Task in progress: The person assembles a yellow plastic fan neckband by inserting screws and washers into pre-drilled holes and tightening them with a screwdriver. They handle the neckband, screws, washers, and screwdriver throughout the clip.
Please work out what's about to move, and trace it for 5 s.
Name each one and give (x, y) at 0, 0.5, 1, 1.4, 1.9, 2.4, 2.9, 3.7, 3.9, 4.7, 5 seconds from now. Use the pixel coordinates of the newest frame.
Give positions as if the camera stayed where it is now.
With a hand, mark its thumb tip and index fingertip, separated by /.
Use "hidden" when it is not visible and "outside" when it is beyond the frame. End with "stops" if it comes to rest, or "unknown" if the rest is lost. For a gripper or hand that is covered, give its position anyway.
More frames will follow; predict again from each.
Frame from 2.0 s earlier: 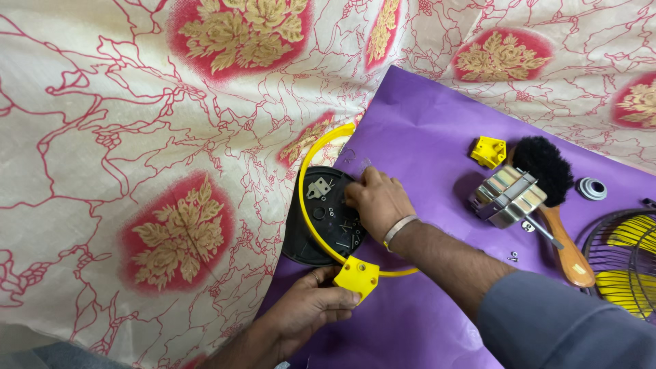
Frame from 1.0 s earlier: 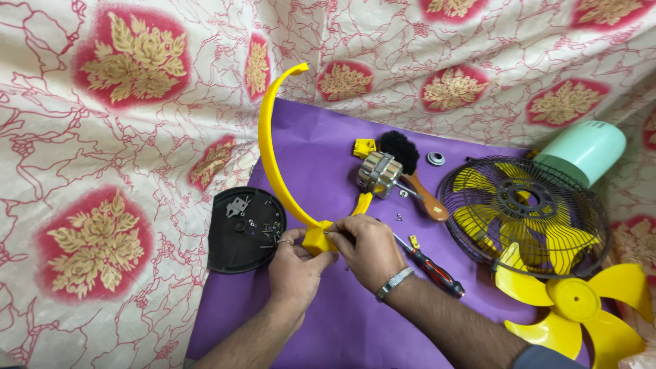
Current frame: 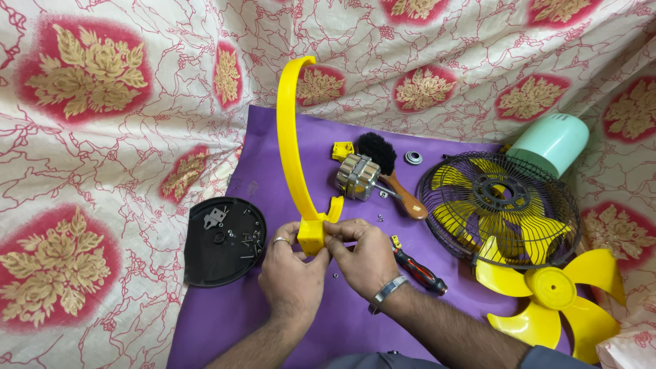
yellow plastic fan neckband: (312, 227) (290, 237) stops
red and black screwdriver: (412, 266) (400, 257) (371, 251) (343, 263) (339, 263) (337, 258) (334, 250) (339, 249) (341, 255) (342, 263) (342, 264)
left hand: (330, 248)/(298, 228) (304, 255)/(277, 241) (301, 253)/(281, 243) (304, 258)/(279, 244) (305, 259)/(281, 246) (304, 258)/(279, 245) (304, 259)/(280, 246) (306, 257)/(280, 243) (305, 257)/(278, 243) (307, 252)/(281, 242) (305, 260)/(278, 244)
right hand: (329, 237)/(327, 225) (402, 281)/(412, 250) (393, 271)/(396, 270) (361, 279)/(367, 271) (357, 283)/(370, 274) (370, 281)/(352, 247) (348, 261)/(352, 247) (350, 260)/(357, 240) (352, 260)/(361, 257) (351, 276)/(349, 259) (350, 259)/(357, 265)

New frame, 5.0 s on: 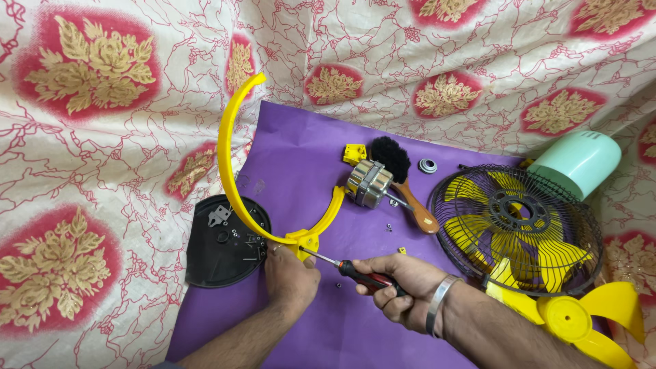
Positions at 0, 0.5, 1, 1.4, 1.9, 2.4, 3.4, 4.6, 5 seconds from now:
yellow plastic fan neckband: (299, 241) (301, 241) (303, 240) (304, 241) (306, 241) (302, 242) (323, 219) (306, 237) (308, 234)
red and black screwdriver: (348, 269) (349, 270) (351, 272) (351, 273) (356, 279) (348, 267) (377, 281) (338, 258) (340, 252)
left hand: (311, 262)/(284, 243) (313, 266)/(286, 243) (316, 267)/(289, 241) (317, 267)/(290, 242) (319, 267)/(291, 240) (315, 265)/(289, 243) (324, 231)/(291, 207) (323, 254)/(317, 238) (325, 241)/(304, 236)
right hand: (359, 268)/(365, 274) (358, 291)/(364, 271) (356, 289)/(364, 283) (355, 283)/(361, 283) (363, 296)/(370, 285) (350, 279)/(348, 262) (381, 303)/(376, 276) (351, 275)/(350, 267) (344, 263)/(352, 263)

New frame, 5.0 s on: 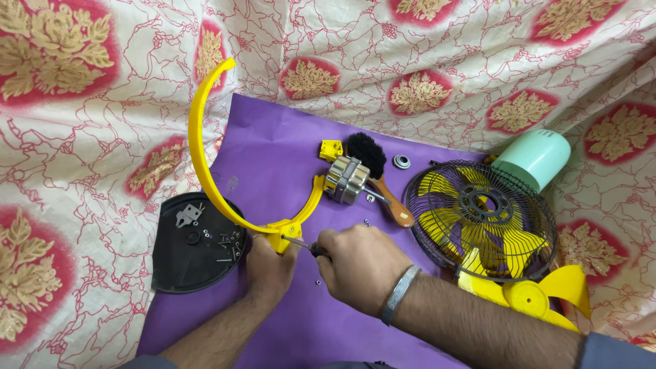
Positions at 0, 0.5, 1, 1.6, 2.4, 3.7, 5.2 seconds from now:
yellow plastic fan neckband: (281, 232) (280, 229) (284, 229) (283, 228) (287, 225) (282, 230) (303, 262)
red and black screwdriver: (317, 248) (318, 233) (335, 238) (338, 235) (349, 235) (369, 263) (399, 258)
left hand: (298, 238)/(276, 234) (298, 237)/(277, 228) (300, 240)/(280, 228) (300, 240)/(283, 228) (303, 238)/(285, 220) (301, 242)/(280, 232) (300, 263)/(291, 267)
right hand: (321, 259)/(328, 259) (322, 236)/(332, 244) (345, 248)/(350, 240) (338, 243)/(349, 249) (360, 263)/(351, 242) (373, 273)/(369, 264) (374, 282)/(369, 271)

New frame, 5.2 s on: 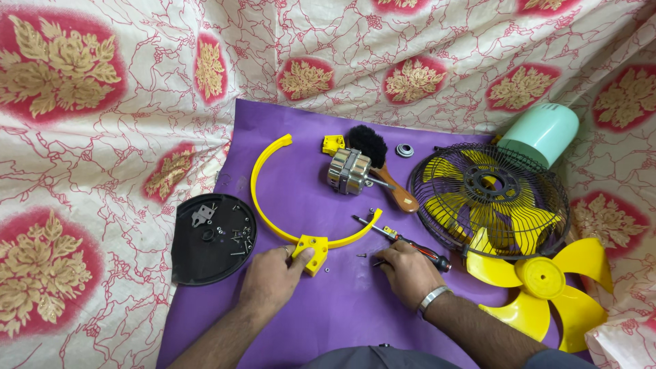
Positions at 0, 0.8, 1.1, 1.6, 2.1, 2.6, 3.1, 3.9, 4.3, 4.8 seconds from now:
yellow plastic fan neckband: (311, 250) (311, 251) (311, 251) (311, 251) (311, 251) (311, 251) (317, 248) (314, 231) (311, 227) (319, 256)
long metal screw: (238, 253) hidden hidden (240, 257) (253, 247) (327, 259) hidden hidden hidden hidden
small metal washer: (371, 211) (371, 211) (371, 211) (371, 211) (371, 211) (371, 211) hidden hidden (363, 199) (353, 212)
left hand: (309, 252)/(302, 257) (247, 250)/(242, 242) (246, 252)/(245, 244) (235, 262)/(236, 250) (257, 237)/(262, 236) (326, 263)/(330, 270) (319, 261)/(308, 252) (315, 256)/(308, 246) (323, 244)/(314, 238) (332, 267)/(326, 247)
right hand: (384, 267)/(378, 257) (389, 262)/(387, 253) (389, 264)/(388, 255) (390, 267)/(388, 257) (383, 262)/(382, 253) (329, 268)/(329, 259) (383, 214)/(386, 212) (369, 206)/(368, 203) (363, 205)/(367, 199) (375, 232)/(379, 227)

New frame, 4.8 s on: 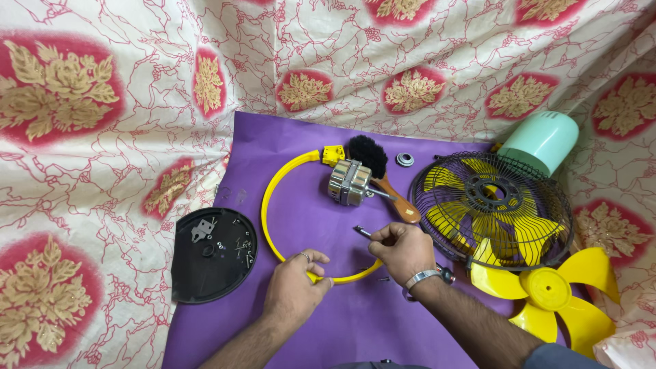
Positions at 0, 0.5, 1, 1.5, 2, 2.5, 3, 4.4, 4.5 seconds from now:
yellow plastic fan neckband: (315, 278) (301, 309) (301, 309) (301, 309) (301, 309) (290, 295) (281, 257) (383, 243) (381, 242)
long metal screw: hidden (339, 268) (322, 265) (318, 262) (328, 254) hidden hidden hidden hidden
small metal washer: (350, 225) (339, 242) (326, 261) (320, 261) hidden hidden hidden hidden hidden
left hand: (330, 282)/(324, 262) (335, 269)/(339, 262) (321, 273)/(321, 268) (316, 269)/(310, 262) (288, 265)/(285, 261) (272, 279)/(277, 281) (252, 246)/(264, 249) (365, 249)/(365, 244) (366, 250)/(366, 244)
right hand: (372, 245)/(376, 239) (349, 260)/(351, 251) (333, 253)/(332, 248) (325, 257)/(323, 247) (334, 245)/(334, 246) (316, 290)/(324, 285) (320, 244)/(326, 242) (400, 256)/(389, 255) (400, 257)/(389, 256)

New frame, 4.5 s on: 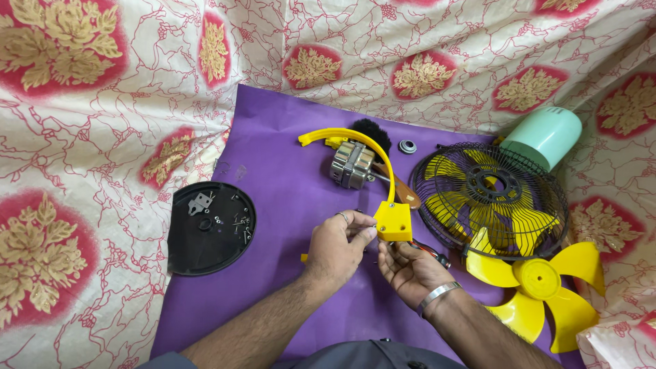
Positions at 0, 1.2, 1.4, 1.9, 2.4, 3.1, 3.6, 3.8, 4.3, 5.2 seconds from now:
yellow plastic fan neckband: (393, 218) (333, 199) (329, 200) (326, 205) (328, 200) (326, 200) (327, 198) (326, 200) (328, 200) (267, 202)
left hand: (371, 229)/(370, 224) (331, 217)/(328, 212) (326, 220)/(324, 212) (324, 220)/(323, 213) (325, 216)/(326, 213) (334, 216)/(330, 210) (337, 214)/(333, 209) (337, 213)/(331, 209) (338, 214)/(334, 209) (278, 204)/(280, 205)
right hand: (401, 241)/(390, 239) (368, 209)/(358, 211) (367, 204)/(358, 206) (369, 206)/(362, 206) (366, 210)/(363, 209) (365, 214)/(361, 207) (371, 213)/(365, 210) (372, 212)/(364, 211) (372, 211)/(364, 211) (310, 221)/(312, 212)

